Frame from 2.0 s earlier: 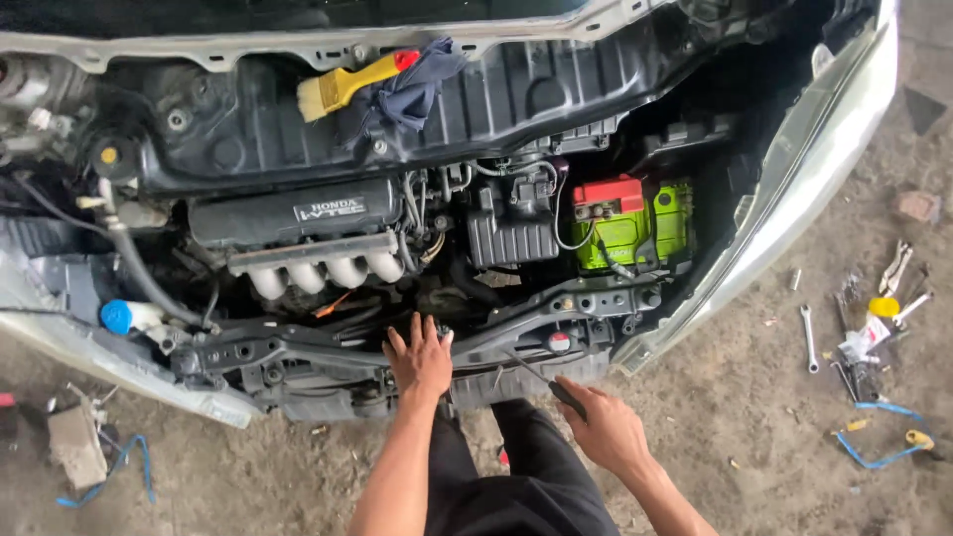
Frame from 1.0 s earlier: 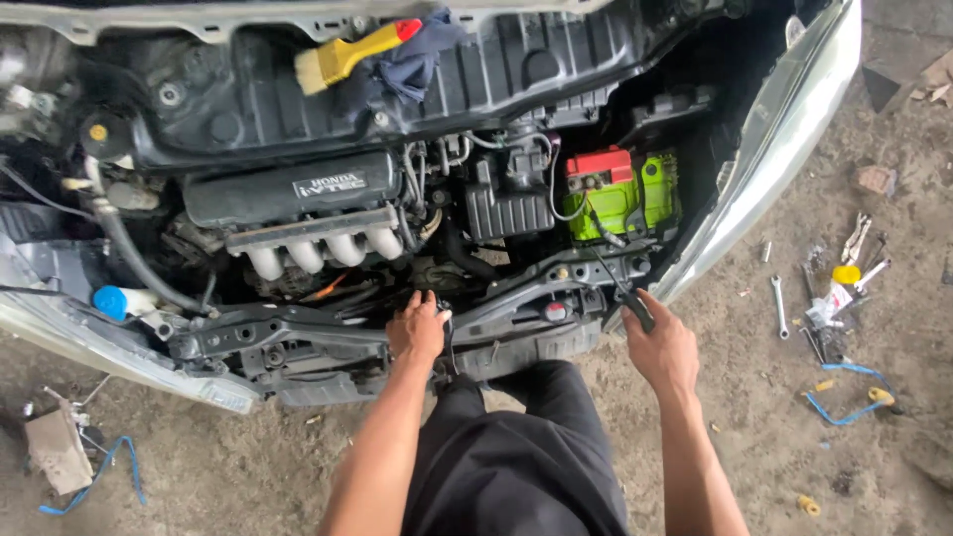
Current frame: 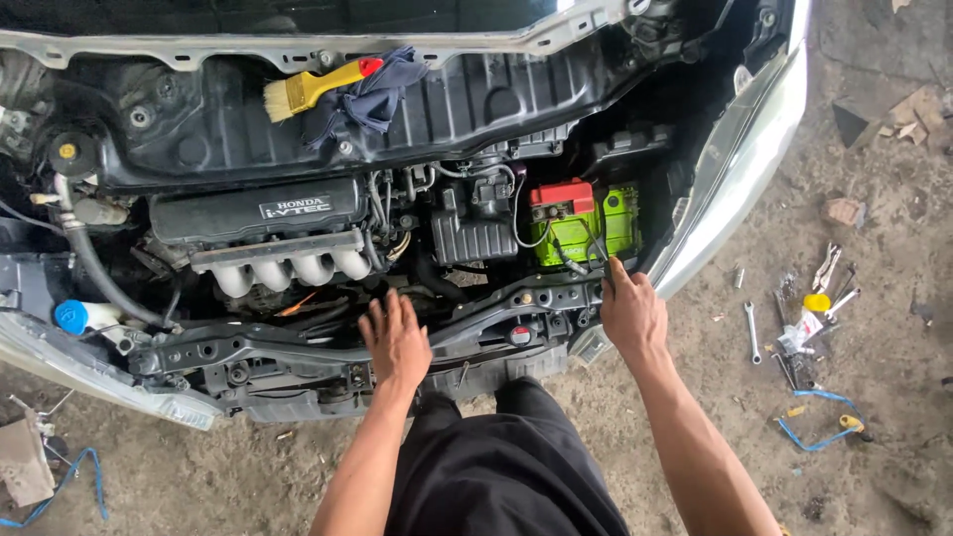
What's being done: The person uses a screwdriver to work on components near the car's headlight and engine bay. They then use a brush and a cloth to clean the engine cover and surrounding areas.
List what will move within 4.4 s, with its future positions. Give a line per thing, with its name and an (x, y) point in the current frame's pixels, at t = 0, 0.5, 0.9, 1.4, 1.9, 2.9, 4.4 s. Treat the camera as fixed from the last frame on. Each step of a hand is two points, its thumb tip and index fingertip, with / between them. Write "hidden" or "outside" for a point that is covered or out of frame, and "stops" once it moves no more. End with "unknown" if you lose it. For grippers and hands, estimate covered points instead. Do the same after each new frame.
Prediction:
left hand: (423, 332)/(404, 301) (458, 274)/(463, 232) (460, 277)/(463, 238) (461, 277)/(463, 239) (462, 277)/(463, 239) (544, 212)/(557, 189) (533, 219)/(551, 188)
right hand: (604, 285)/(609, 261) (602, 292)/(604, 268) (594, 289)/(600, 262) (592, 289)/(597, 261) (584, 286)/(597, 265) (611, 265)/(617, 244) (613, 279)/(617, 259)

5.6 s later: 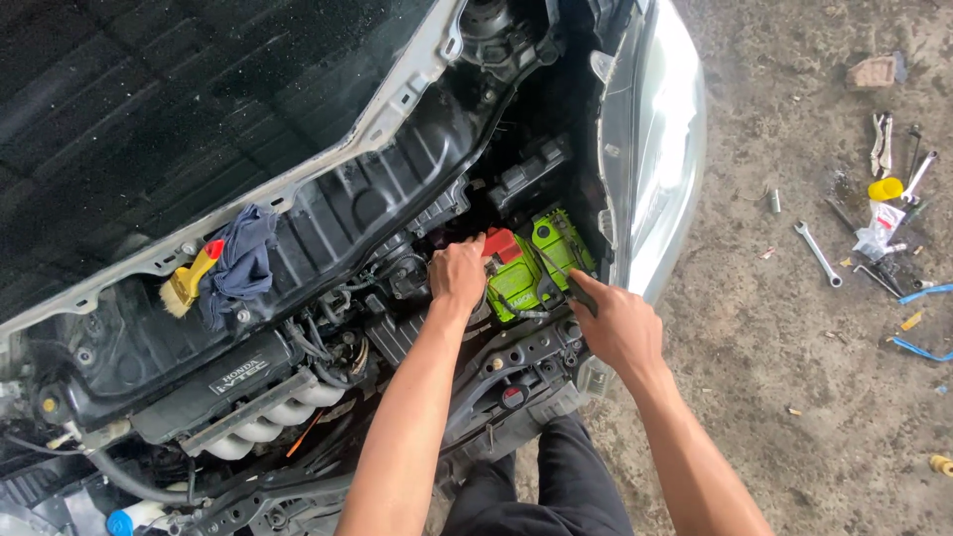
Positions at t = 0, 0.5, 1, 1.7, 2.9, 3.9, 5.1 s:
screwdriver with dark olive handle: (567, 284) (579, 281) (592, 287) (571, 299) (562, 211) (342, 250) (293, 209)
left hand: (482, 261)/(483, 240) (488, 261)/(481, 238) (494, 274)/(477, 235) (490, 278)/(476, 238) (500, 293)/(479, 238) (396, 292)/(396, 298) (312, 238)/(314, 221)
right hand: (575, 309)/(570, 274) (598, 314)/(585, 285) (601, 310)/(592, 278) (568, 321)/(568, 290) (575, 247)/(575, 209) (396, 226)/(374, 211) (396, 180)/(368, 162)

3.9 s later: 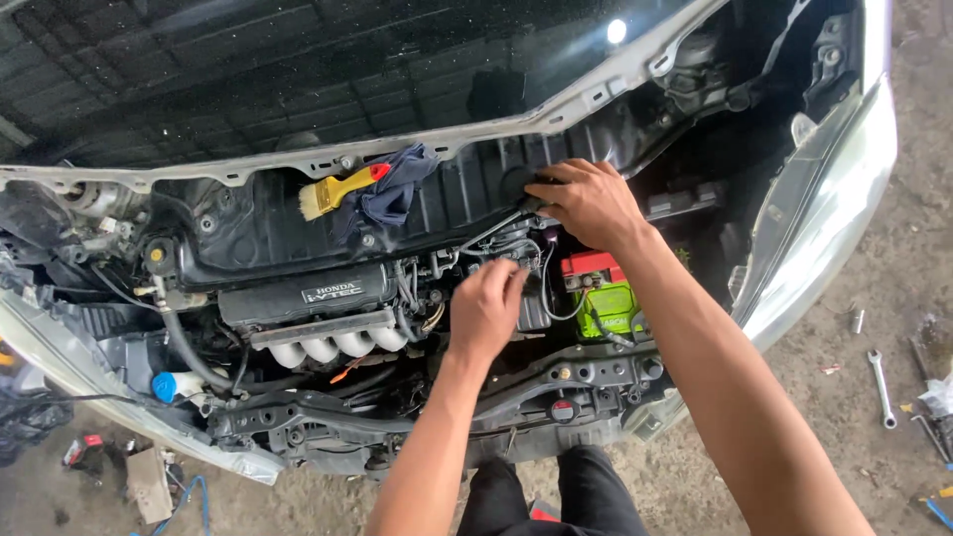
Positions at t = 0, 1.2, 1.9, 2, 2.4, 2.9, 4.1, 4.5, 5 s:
screwdriver with dark olive handle: (514, 216) (499, 161) (474, 178) stops
yellow paintbrush with red tip: (340, 189) (340, 189) (340, 189) (340, 189) (338, 194) (478, 164) (604, 365) (543, 371) (535, 391)
dark blue cloth: (393, 188) (393, 188) (393, 188) (393, 188) (393, 188) (405, 201) (491, 354) (468, 388) (462, 439)
left hand: (526, 272)/(521, 277) (459, 195)/(465, 180) (380, 241)/(368, 211) (384, 253)/(374, 239) (343, 284)/(325, 273) (360, 217)/(372, 206) (383, 338)/(392, 331) (450, 399)/(467, 389) (418, 421)/(458, 386)
right hand: (544, 212)/(529, 191) (560, 170)/(541, 145) (529, 165)/(521, 146) (455, 188)/(466, 194) (379, 195)/(363, 185) (435, 215)/(445, 205) (513, 346)/(526, 345) (465, 406)/(483, 390) (481, 435)/(486, 420)

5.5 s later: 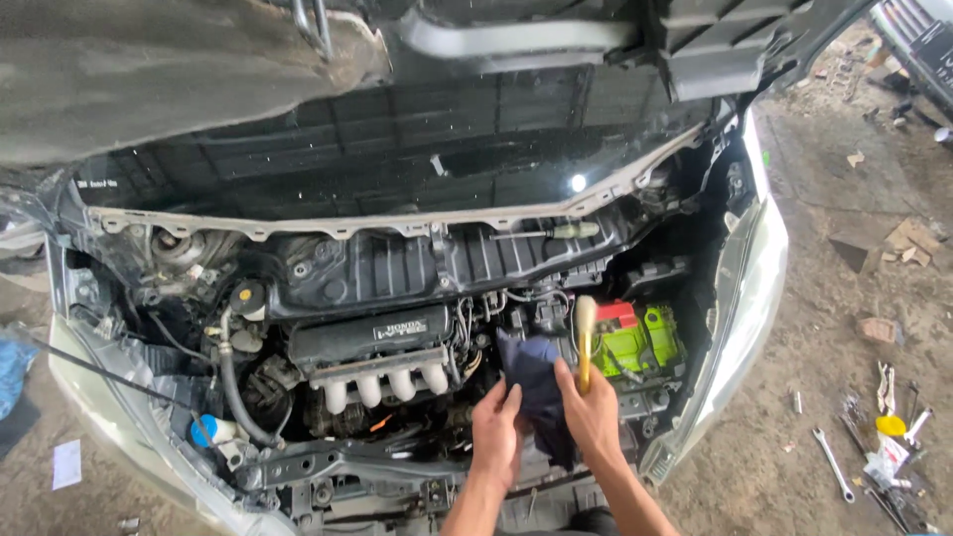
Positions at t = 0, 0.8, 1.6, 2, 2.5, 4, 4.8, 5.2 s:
yellow paintbrush with red tip: (585, 345) (535, 358) (547, 330) (531, 323) (532, 322) (507, 382) (544, 393) (557, 393)
dark blue cloth: (539, 387) (516, 418) hidden hidden hidden (462, 446) (469, 443) (470, 444)
left hand: (520, 387)/(528, 373) (505, 359)/(499, 364) (462, 466)/(456, 438) (462, 456)/(459, 436) stops
right hand: (560, 362)/(574, 394) (516, 388)/(522, 410) (557, 347)/(557, 340) (540, 326)/(550, 336) (562, 315)/(558, 325) (533, 408)/(523, 395) (543, 417)/(545, 406) (558, 399)/(558, 397)

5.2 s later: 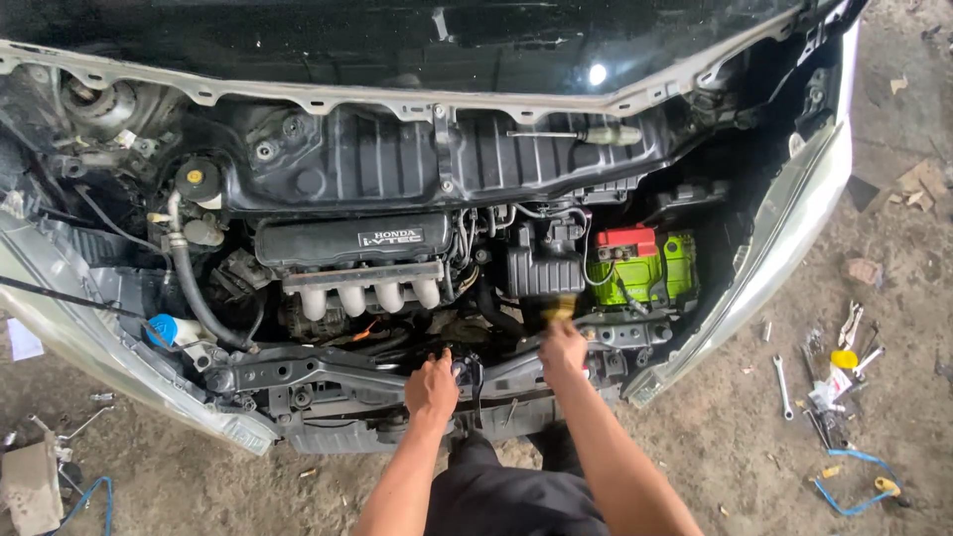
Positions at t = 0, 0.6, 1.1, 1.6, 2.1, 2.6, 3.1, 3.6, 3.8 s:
yellow paintbrush with red tip: (558, 316) (555, 315) (537, 317) (509, 318) (518, 318) (510, 311) (515, 317) (480, 320) (481, 314)
dark blue cloth: (468, 371) (467, 372) hidden hidden hidden hidden hidden (512, 363) (521, 348)
left hand: (453, 373)/(445, 355) (454, 371)/(445, 354) (453, 372)/(443, 354) (454, 372)/(444, 355) (455, 371)/(445, 354) (456, 371)/(446, 354) (455, 368)/(446, 358) (503, 316)/(522, 334) (509, 310)/(516, 318)
right hand: (556, 321)/(555, 318) (558, 319)/(553, 318) (539, 323)/(534, 321) (511, 324)/(509, 323) (515, 343)/(512, 348) (507, 333)/(511, 322) (527, 344)/(521, 323) (525, 338)/(513, 335) (535, 354)/(524, 347)

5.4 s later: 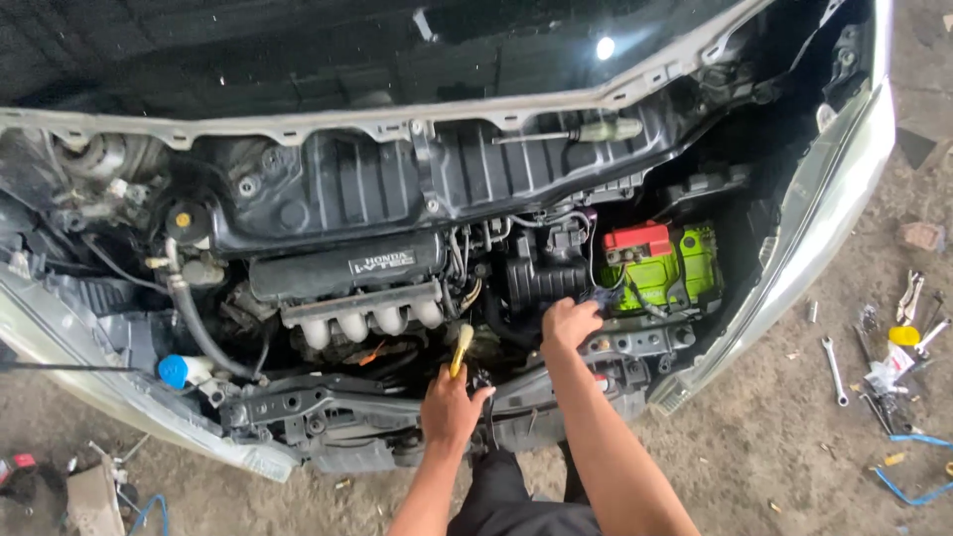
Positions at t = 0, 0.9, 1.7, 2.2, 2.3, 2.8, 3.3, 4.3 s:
yellow paintbrush with red tip: (460, 353) (456, 348) (451, 350) (471, 351) (476, 345) (543, 364) (591, 359) (669, 286)
dark blue cloth: (591, 301) (560, 256) (521, 380) (515, 360) (526, 364) (552, 426) (558, 403) (511, 383)
left hand: (489, 386)/(461, 366) (490, 388)/(462, 366) (476, 374)/(467, 367) (522, 385)/(501, 357) (514, 391)/(497, 345) (539, 435)/(542, 355) (581, 435)/(549, 348) (506, 382)/(495, 363)
right hand: (559, 311)/(558, 315) (555, 301)/(558, 259) (533, 345)/(538, 342) (529, 405)/(531, 381) (538, 386)/(547, 361) (539, 401)/(534, 394) (587, 384)/(593, 381) (690, 315)/(676, 306)

